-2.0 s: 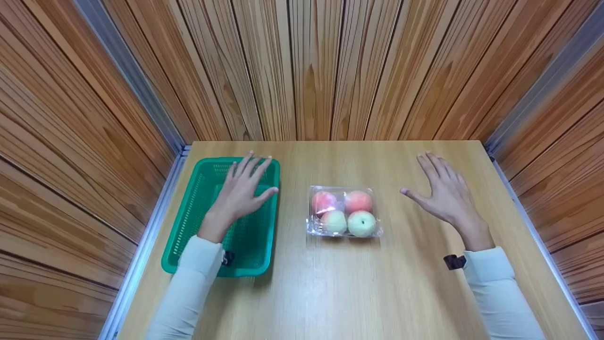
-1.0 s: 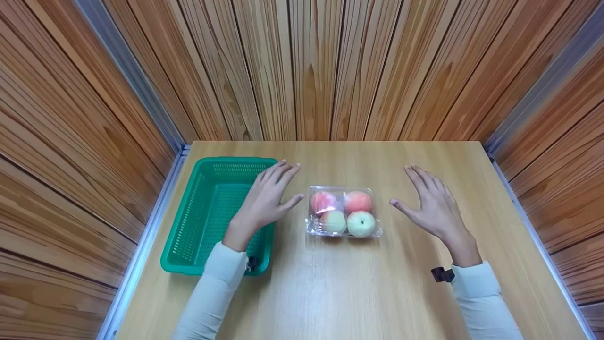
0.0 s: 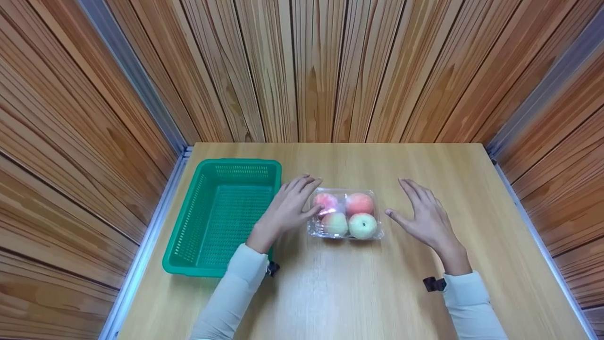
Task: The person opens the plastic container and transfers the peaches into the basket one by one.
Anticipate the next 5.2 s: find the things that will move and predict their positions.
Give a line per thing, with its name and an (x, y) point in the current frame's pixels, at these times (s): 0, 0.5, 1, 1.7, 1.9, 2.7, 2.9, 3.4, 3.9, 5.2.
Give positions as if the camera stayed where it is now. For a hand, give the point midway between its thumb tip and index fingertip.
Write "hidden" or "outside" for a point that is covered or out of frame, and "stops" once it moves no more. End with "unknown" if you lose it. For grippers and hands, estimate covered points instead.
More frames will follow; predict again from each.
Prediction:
left hand: (326, 194) (333, 200) (340, 208) (346, 217) (347, 217) (350, 224) stops
right hand: (398, 197) (397, 203) (392, 210) (386, 218) (385, 221) (379, 225) (378, 226) (375, 225) stops

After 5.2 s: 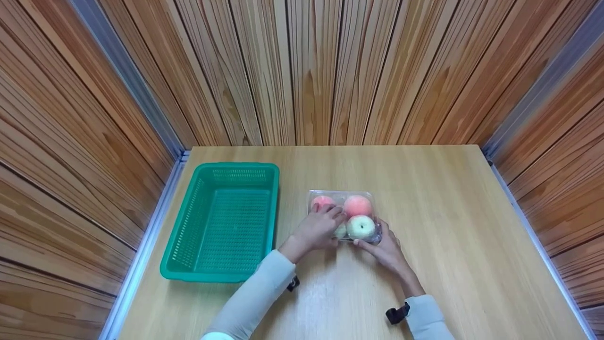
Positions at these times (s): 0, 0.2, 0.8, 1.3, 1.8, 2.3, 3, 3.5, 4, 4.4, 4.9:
left hand: (347, 228) (346, 228) (345, 228) (345, 227) (346, 228) (345, 228) (345, 225) (344, 222) (346, 208) (346, 205) (345, 200)

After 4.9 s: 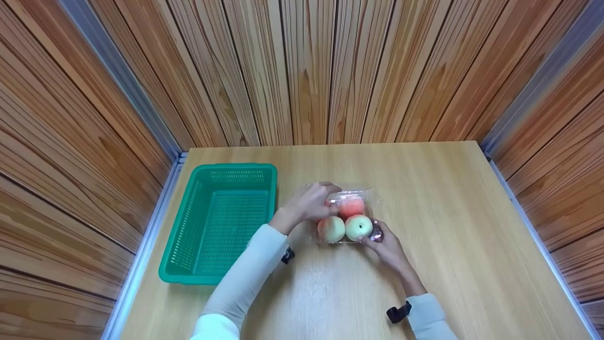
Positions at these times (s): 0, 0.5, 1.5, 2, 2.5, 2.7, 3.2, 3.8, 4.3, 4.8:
left hand: (344, 200) (343, 191) (331, 171) (329, 167) (327, 161) (327, 160) (335, 165) (343, 182) (347, 197) (348, 212)
right hand: (371, 230) (372, 230) (379, 221) stops

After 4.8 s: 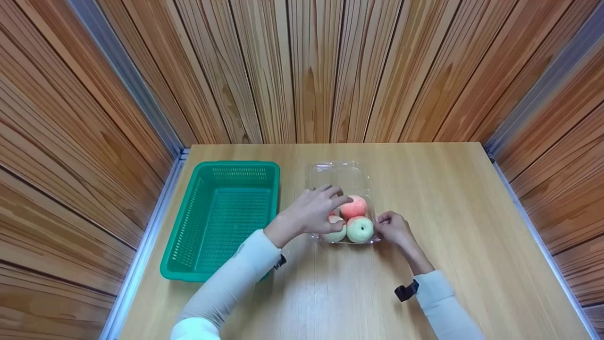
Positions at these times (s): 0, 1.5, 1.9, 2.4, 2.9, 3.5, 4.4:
left hand: (352, 212) (352, 221) (353, 223) (347, 227) (349, 230) stops

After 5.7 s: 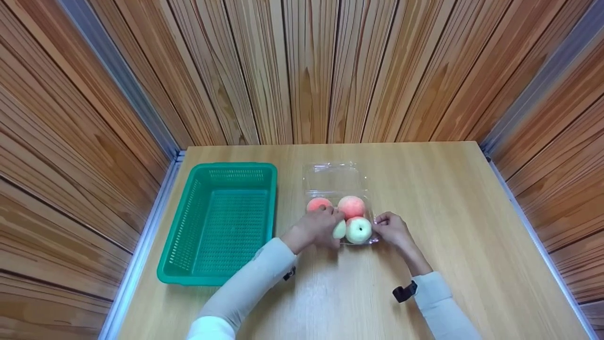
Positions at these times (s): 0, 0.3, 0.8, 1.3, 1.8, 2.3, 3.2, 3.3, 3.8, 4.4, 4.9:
pale green and pink peach: (333, 228) (333, 227) (334, 224) (334, 217) (333, 212) (332, 208) (327, 198) (327, 197) (321, 193) (312, 190) (307, 188)
left hand: (345, 233) (345, 233) (348, 230) (349, 221) (350, 216) (348, 214) (343, 202) (341, 201) (337, 198) (328, 196) (323, 193)

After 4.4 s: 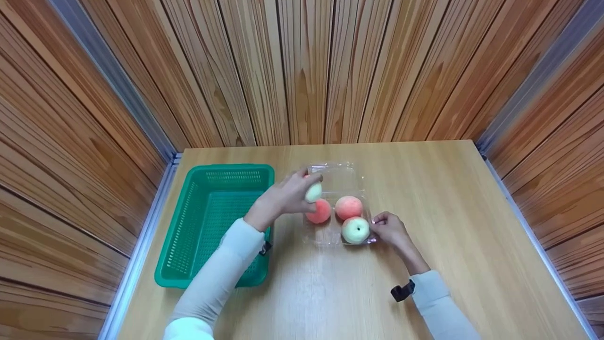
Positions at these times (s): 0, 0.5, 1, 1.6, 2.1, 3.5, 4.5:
pale green and pink peach: (310, 191) (304, 189) (297, 185) (289, 183) (281, 182) (259, 179) (250, 179)
left hand: (325, 196) (320, 193) (313, 189) (303, 186) (296, 185) (272, 181) (263, 181)

